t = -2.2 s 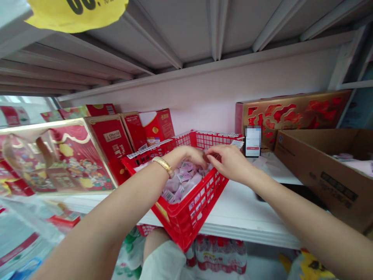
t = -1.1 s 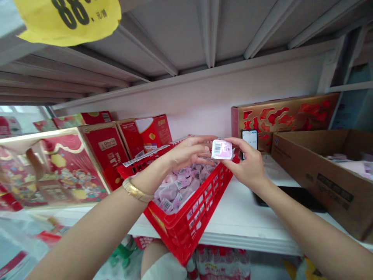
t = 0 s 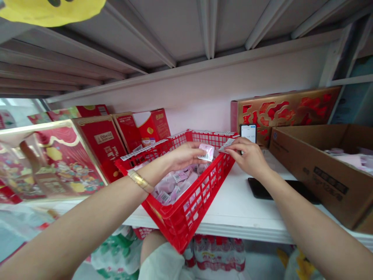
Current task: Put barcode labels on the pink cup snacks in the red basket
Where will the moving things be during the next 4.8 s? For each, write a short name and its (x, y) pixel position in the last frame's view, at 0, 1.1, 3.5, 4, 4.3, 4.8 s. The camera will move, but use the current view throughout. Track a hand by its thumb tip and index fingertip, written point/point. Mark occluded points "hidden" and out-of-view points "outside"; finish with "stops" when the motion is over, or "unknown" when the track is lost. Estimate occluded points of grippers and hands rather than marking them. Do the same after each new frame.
white barcode label: (226, 146) (213, 150) hidden hidden hidden hidden
right hand: (226, 149)/(224, 153) (217, 154)/(220, 155) (230, 149)/(226, 149) (230, 151)/(229, 153) (227, 154)/(225, 152) (226, 153)/(224, 154)

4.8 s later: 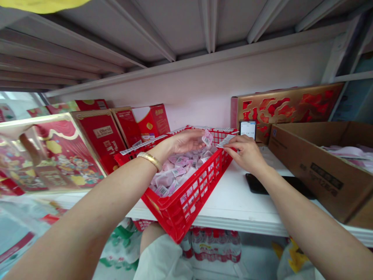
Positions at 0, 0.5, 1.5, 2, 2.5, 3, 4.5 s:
pink cup snack: (207, 139) (207, 144) (213, 146) (215, 146) (219, 146) stops
white barcode label: hidden (230, 137) (218, 141) (221, 142) stops
left hand: (204, 135)/(205, 134) (207, 143)/(210, 141) (215, 143)/(216, 142) (218, 142)/(218, 141) (223, 146)/(224, 142) stops
right hand: (225, 148)/(222, 149) (231, 140)/(227, 143) (224, 146)/(221, 144) (223, 148)/(223, 141) (226, 144)/(228, 144) stops

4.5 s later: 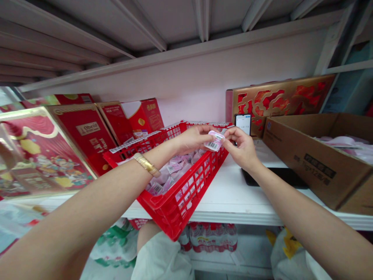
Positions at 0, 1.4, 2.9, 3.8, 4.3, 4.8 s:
pink cup snack: (214, 142) (253, 133) hidden hidden hidden hidden
pink cup snack: hidden hidden hidden (201, 138) (209, 138) (211, 139)
white barcode label: (217, 135) (259, 125) hidden hidden hidden hidden
white barcode label: hidden hidden hidden (222, 136) (218, 133) (215, 133)
left hand: (219, 141)/(220, 136) (264, 134)/(263, 127) (203, 162)/(204, 162) (207, 138)/(206, 136) (210, 139)/(213, 136) (213, 137)/(217, 137)
right hand: (221, 141)/(225, 139) (264, 131)/(269, 132) (228, 137)/(225, 138) (225, 136)/(222, 139) (225, 135)/(222, 133) (222, 137)/(220, 135)

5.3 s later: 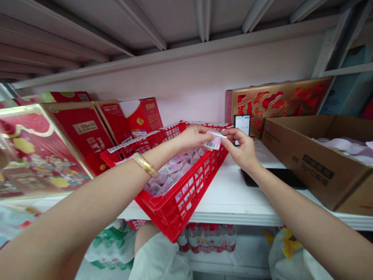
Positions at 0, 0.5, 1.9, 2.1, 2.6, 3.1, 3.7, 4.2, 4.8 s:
pink cup snack: (213, 141) (215, 142) (215, 142) (215, 142) (215, 141) (226, 132) hidden hidden hidden
white barcode label: (217, 135) (218, 135) (219, 137) (219, 137) (219, 136) (229, 125) hidden hidden hidden
left hand: (214, 139)/(222, 136) (216, 140)/(224, 137) (215, 139)/(224, 137) (216, 140)/(224, 138) (215, 139)/(224, 138) (232, 132)/(234, 126) (327, 104)/(314, 93) (203, 134)/(206, 135) (208, 161)/(212, 156)
right hand: (221, 139)/(222, 136) (220, 139)/(224, 141) (221, 139)/(225, 141) (221, 140)/(225, 141) (222, 140)/(225, 142) (232, 131)/(236, 133) (358, 111)/outside (241, 131)/(238, 127) (225, 141)/(222, 139)

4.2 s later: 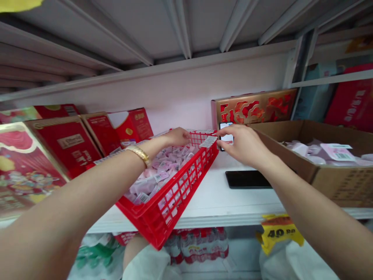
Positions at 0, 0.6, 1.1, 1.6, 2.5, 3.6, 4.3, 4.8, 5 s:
pink cup snack: hidden hidden (188, 145) (191, 147) (191, 151) (193, 151) (198, 151) stops
white barcode label: hidden hidden hidden hidden (208, 136) (200, 145) stops
left hand: (189, 143)/(192, 143) (194, 168)/(199, 162) (196, 152)/(193, 145) (198, 156)/(195, 147) (197, 158)/(195, 152) (198, 146)/(196, 150) (200, 149)/(205, 150) stops
right hand: (220, 140)/(217, 136) (209, 149)/(206, 147) (207, 147)/(206, 149) (208, 145)/(207, 149) (212, 136)/(211, 139) (204, 147)/(201, 147) (204, 148)/(205, 146) (206, 149)/(207, 150) (205, 149)/(207, 150)

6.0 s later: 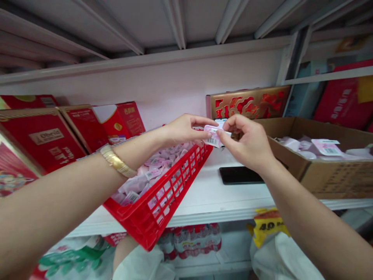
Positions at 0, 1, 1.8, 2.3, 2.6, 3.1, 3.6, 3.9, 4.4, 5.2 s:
pink cup snack: hidden hidden hidden hidden hidden (183, 144) (184, 141) (189, 144) (189, 145) (192, 147)
white barcode label: hidden hidden hidden hidden (203, 133) (199, 138) (193, 139) (192, 139) (193, 140) (195, 141)
left hand: (217, 138)/(219, 129) (175, 160)/(179, 160) unknown
right hand: (217, 134)/(224, 135) (204, 137)/(202, 137) (203, 144)/(203, 142) (203, 142)/(202, 144) (208, 134)/(207, 137) (204, 139)/(202, 139) (200, 142)/(197, 141) (199, 143)/(196, 142) (199, 144)/(196, 142) (198, 144)/(201, 145)

